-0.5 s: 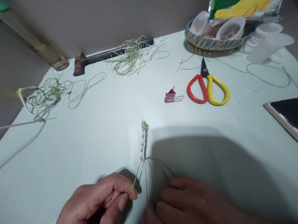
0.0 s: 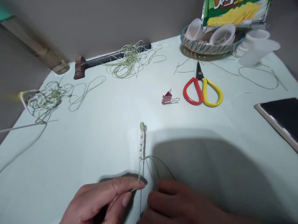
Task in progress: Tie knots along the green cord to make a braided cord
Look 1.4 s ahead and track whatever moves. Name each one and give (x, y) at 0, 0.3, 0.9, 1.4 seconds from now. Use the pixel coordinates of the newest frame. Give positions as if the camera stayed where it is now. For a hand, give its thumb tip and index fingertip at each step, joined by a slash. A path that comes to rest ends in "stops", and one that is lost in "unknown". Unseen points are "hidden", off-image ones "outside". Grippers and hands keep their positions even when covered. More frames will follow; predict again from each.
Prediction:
green and white braided cord: hidden (140, 148) (141, 141) (141, 145)

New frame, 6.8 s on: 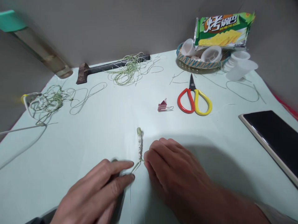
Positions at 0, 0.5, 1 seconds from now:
right hand: (155, 159)/(148, 172) (153, 160)/(152, 175) (154, 161)/(152, 179)

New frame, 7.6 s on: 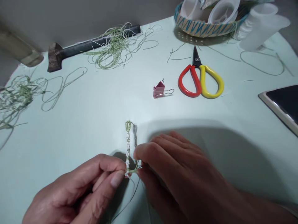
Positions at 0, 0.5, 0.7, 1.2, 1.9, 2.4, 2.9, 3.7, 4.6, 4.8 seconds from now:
green and white braided cord: (128, 152) (128, 147) (125, 144) (122, 160) (129, 144) (127, 143) (125, 143) (127, 142) (131, 140) (131, 140)
right hand: (136, 173)/(138, 185) (132, 173)/(131, 183) (128, 177)/(117, 182) (157, 153)/(158, 159) (136, 162)/(127, 175) (137, 166)/(128, 177) (137, 166)/(129, 174) (135, 167)/(125, 172) (141, 165)/(126, 174) (144, 166)/(132, 176)

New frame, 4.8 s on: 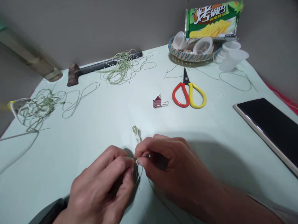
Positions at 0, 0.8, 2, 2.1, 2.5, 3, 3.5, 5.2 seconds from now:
left hand: (127, 165)/(136, 174) (128, 174)/(138, 167) (132, 176)/(140, 168) unknown

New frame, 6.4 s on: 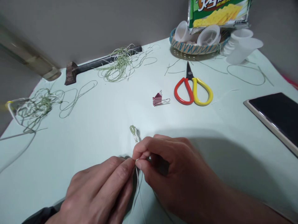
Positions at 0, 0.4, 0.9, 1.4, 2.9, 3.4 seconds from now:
left hand: (126, 184)/(138, 167) (126, 172)/(138, 165) (131, 187)/(142, 168) (124, 179)/(129, 190) (131, 162)/(132, 174) (127, 168)/(123, 177)

